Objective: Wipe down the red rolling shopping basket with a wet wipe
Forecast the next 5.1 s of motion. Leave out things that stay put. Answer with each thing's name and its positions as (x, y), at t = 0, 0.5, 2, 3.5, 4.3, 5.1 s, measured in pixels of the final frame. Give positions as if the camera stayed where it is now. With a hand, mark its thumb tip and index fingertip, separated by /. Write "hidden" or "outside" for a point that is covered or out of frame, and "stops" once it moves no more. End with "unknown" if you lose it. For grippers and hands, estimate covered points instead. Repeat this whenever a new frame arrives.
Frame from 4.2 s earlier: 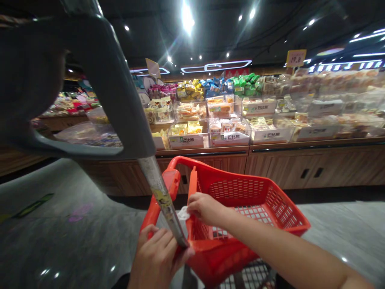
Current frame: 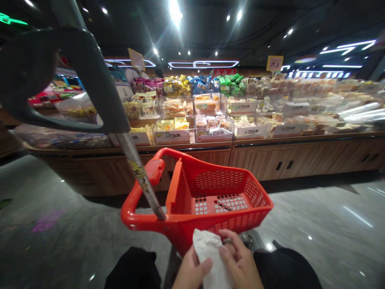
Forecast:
white wet wipe: (211, 257) (216, 256) (197, 216) (209, 213) (221, 212) (216, 213)
left hand: (210, 264)/(213, 239) (215, 252)/(215, 240) (157, 225)/(148, 213) (165, 214)/(156, 215) (189, 224)/(192, 213) (191, 212)/(191, 212)
right hand: (221, 247)/(218, 235) (223, 254)/(217, 235) (203, 215)/(193, 208) (212, 219)/(202, 211) (227, 217)/(217, 209) (222, 221)/(213, 211)

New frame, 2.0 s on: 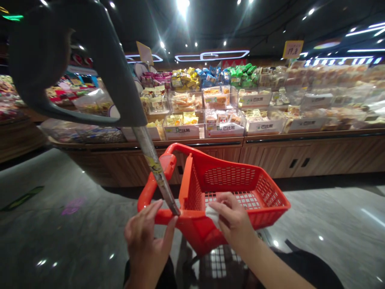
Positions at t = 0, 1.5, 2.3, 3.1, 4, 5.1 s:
white wet wipe: (212, 214) (222, 210) (234, 209) (229, 210) (254, 214) (242, 213)
left hand: (172, 220)/(163, 208) (179, 209)/(170, 209) (204, 221)/(206, 209) (204, 208)/(203, 208) (201, 207)/(199, 206) (201, 207)/(199, 206)
right hand: (218, 213)/(208, 205) (225, 216)/(215, 207) (240, 214)/(230, 206) (235, 218)/(226, 208) (260, 220)/(250, 209) (247, 220)/(237, 209)

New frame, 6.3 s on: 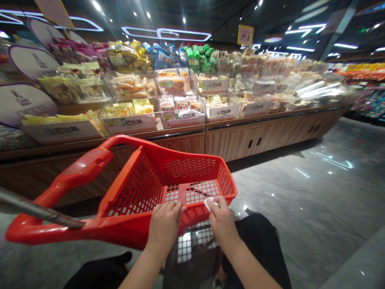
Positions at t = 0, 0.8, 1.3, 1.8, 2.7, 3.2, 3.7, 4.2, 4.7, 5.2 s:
red rolling shopping basket: (158, 193) (153, 197) (147, 197) (147, 198) (142, 201) (139, 202) (141, 202) (140, 202) (138, 203) (137, 208)
white wet wipe: (209, 202) (217, 205) (216, 210) (218, 211) (219, 211) (217, 214) (218, 214) (216, 212) (215, 215) (215, 224)
left hand: (184, 208)/(183, 207) (176, 213)/(176, 210) (169, 215)/(171, 213) (165, 218)/(167, 214) (196, 223)/(198, 220) (193, 231)/(196, 228) (193, 233)/(196, 228) (192, 233)/(192, 232) (189, 242)/(188, 241) (184, 255)/(184, 253)
right hand: (216, 209)/(205, 200) (223, 211)/(213, 202) (223, 215)/(212, 206) (225, 217)/(214, 208) (224, 219)/(213, 212) (223, 222)/(214, 217) (223, 218)/(214, 215) (220, 216)/(212, 213) (221, 220)/(211, 216) (221, 230)/(212, 226)

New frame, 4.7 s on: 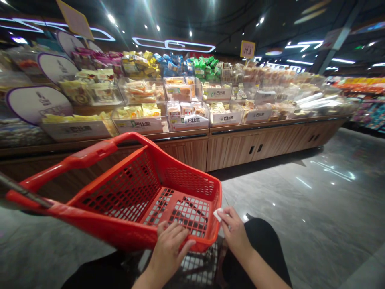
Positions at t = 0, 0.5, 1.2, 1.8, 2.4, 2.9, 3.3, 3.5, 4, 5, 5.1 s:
red rolling shopping basket: (146, 197) (146, 203) (155, 199) (159, 201) (160, 201) (161, 201) (162, 201) (163, 201) (164, 202) (164, 205) (165, 206)
white wet wipe: (218, 214) (218, 222) (220, 240) (206, 247) (205, 246) (216, 231) (218, 225) (219, 221) (214, 231) (216, 240) (214, 245)
left hand: (192, 237)/(191, 237) (187, 250)/(187, 248) (185, 268)/(182, 257) (199, 275)/(197, 259) (197, 258)/(194, 267) (197, 260)/(193, 269) (195, 261)/(191, 269) (194, 260)/(188, 268) (190, 264)/(185, 274) (177, 284)/outside (175, 284)/outside
right hand: (223, 219)/(214, 215) (223, 229)/(214, 224) (226, 244)/(217, 237) (212, 257)/(201, 251) (211, 252)/(201, 247) (221, 239)/(211, 235) (217, 232)/(214, 224) (221, 228)/(215, 224) (217, 235)/(210, 233) (220, 246)/(212, 243) (218, 249)/(210, 247)

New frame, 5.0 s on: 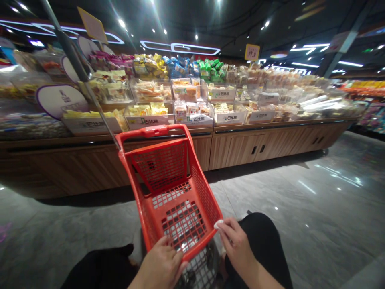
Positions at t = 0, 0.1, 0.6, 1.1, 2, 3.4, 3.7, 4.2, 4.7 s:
white wet wipe: (218, 224) (217, 228) (214, 227) (204, 229) (201, 224) (194, 214) (197, 189) (195, 191) (186, 229)
left hand: (183, 259)/(180, 267) (181, 259)/(177, 267) (175, 256)/(170, 261) (197, 237)/(194, 244) (192, 243)/(188, 251) (182, 252)/(180, 255) (179, 254)/(175, 258) (176, 254)/(170, 258) (174, 253)/(169, 256)
right hand: (222, 229)/(214, 227) (220, 232)/(213, 230) (217, 230)/(211, 231) (208, 229)/(201, 231) (205, 226)/(198, 229) (197, 215)/(192, 220) (198, 188)/(196, 193) (197, 192)/(194, 196) (190, 235)/(182, 235)

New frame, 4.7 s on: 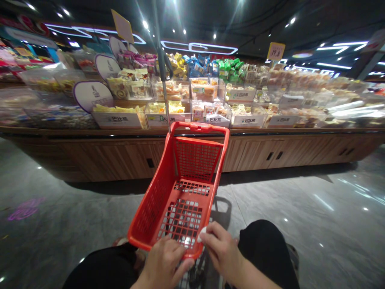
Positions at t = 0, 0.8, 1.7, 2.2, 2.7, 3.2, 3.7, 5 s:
red rolling shopping basket: (184, 194) hidden (180, 196) (176, 201) (181, 201) (181, 200) (179, 201) (181, 197)
white wet wipe: (202, 234) (201, 218) (209, 192) (208, 192) (212, 192) (216, 187) (217, 183) (214, 186)
right hand: (207, 241)/(198, 239) (204, 219)/(199, 222) (208, 196)/(204, 199) (208, 198)/(203, 200) (214, 198)/(206, 196) (218, 194)/(211, 192) stops

